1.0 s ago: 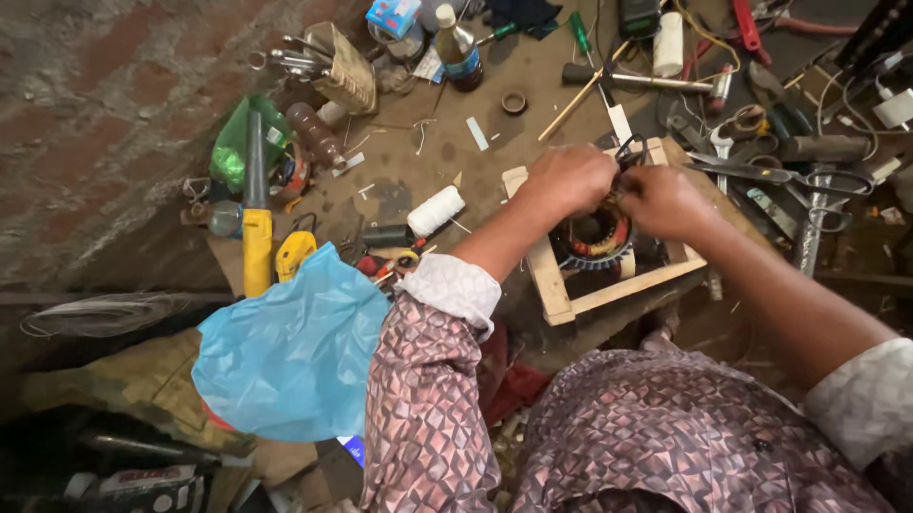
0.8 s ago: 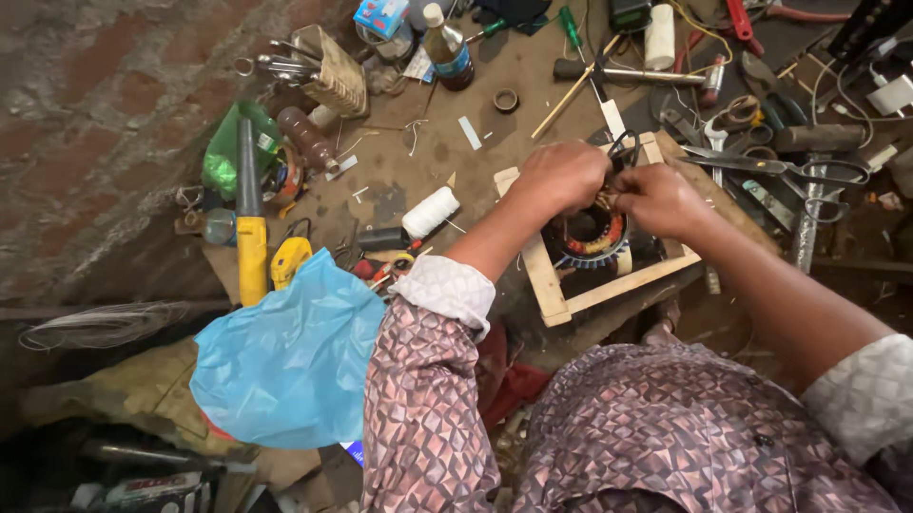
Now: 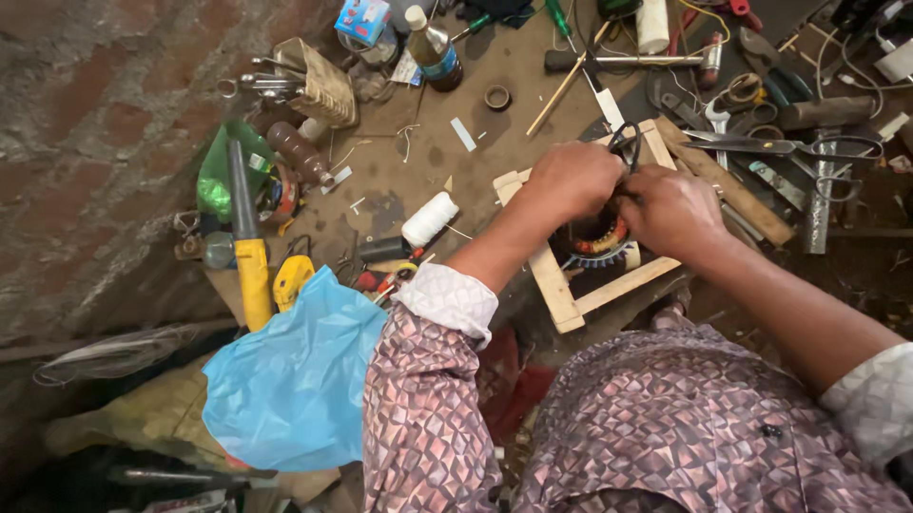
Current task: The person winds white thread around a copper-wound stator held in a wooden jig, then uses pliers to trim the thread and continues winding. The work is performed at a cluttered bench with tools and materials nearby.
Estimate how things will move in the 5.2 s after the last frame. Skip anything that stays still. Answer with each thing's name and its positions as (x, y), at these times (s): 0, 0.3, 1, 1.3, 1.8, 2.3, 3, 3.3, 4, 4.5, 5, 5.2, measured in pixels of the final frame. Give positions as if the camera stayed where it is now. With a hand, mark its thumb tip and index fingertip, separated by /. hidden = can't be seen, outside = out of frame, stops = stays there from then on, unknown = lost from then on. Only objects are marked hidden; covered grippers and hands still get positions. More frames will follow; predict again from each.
length of white thread: hidden (639, 191) (629, 197) (629, 199) (627, 198) (639, 195) (656, 190) (697, 210) (738, 250) (771, 336) (749, 291) (743, 296)
left hand: (603, 184)/(606, 182) (599, 181)/(602, 179) (597, 186)/(612, 179) (597, 183)/(613, 178) (600, 186)/(611, 180) (607, 186)/(614, 181) (619, 175)/(629, 161) (679, 201)/(680, 187) (681, 226)/(692, 221) (587, 268)/(588, 267) (694, 355)/(675, 349) (678, 346)/(656, 342)
right hand: (622, 204)/(629, 194) (654, 201)/(649, 187) (638, 213)/(637, 205) (637, 215)/(639, 204) (639, 213)/(643, 204) (634, 210)/(641, 203) (676, 208)/(677, 194) (705, 241)/(711, 224) (765, 277)/(766, 250) (807, 350)/(821, 324) (736, 393)/(730, 366) (757, 418)/(728, 365)

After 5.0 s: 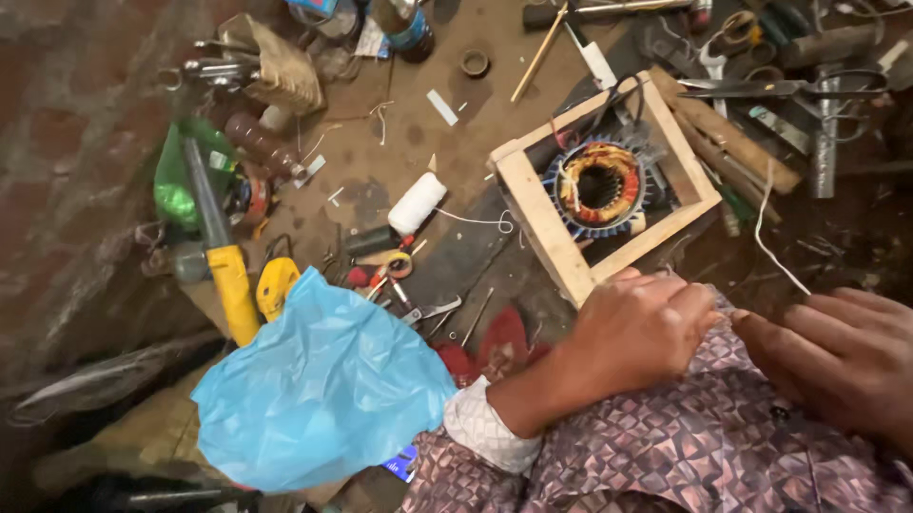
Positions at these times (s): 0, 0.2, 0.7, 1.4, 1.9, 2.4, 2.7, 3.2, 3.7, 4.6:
length of white thread: (763, 245) (756, 251) (683, 154) (639, 160) (642, 155) (660, 153) (657, 149) (655, 165) (631, 180) (683, 204)
left hand: (716, 319)/(694, 315) (696, 311)/(671, 308) (607, 169)/(606, 161) (585, 157)/(581, 158) (603, 146)/(605, 143) (634, 125)/(632, 124) (638, 126)/(635, 125) (615, 140)/(611, 144) (594, 174)/(597, 168) (624, 161)/(623, 153)
right hand: (754, 350)/(746, 324) (776, 372)/(743, 323) (714, 170)/(709, 158) (669, 169)/(669, 159) (674, 163)/(665, 163) (694, 170)/(694, 169) (691, 157)/(688, 158) (693, 164)/(691, 170) (662, 214)/(660, 207) (667, 160)/(660, 150)

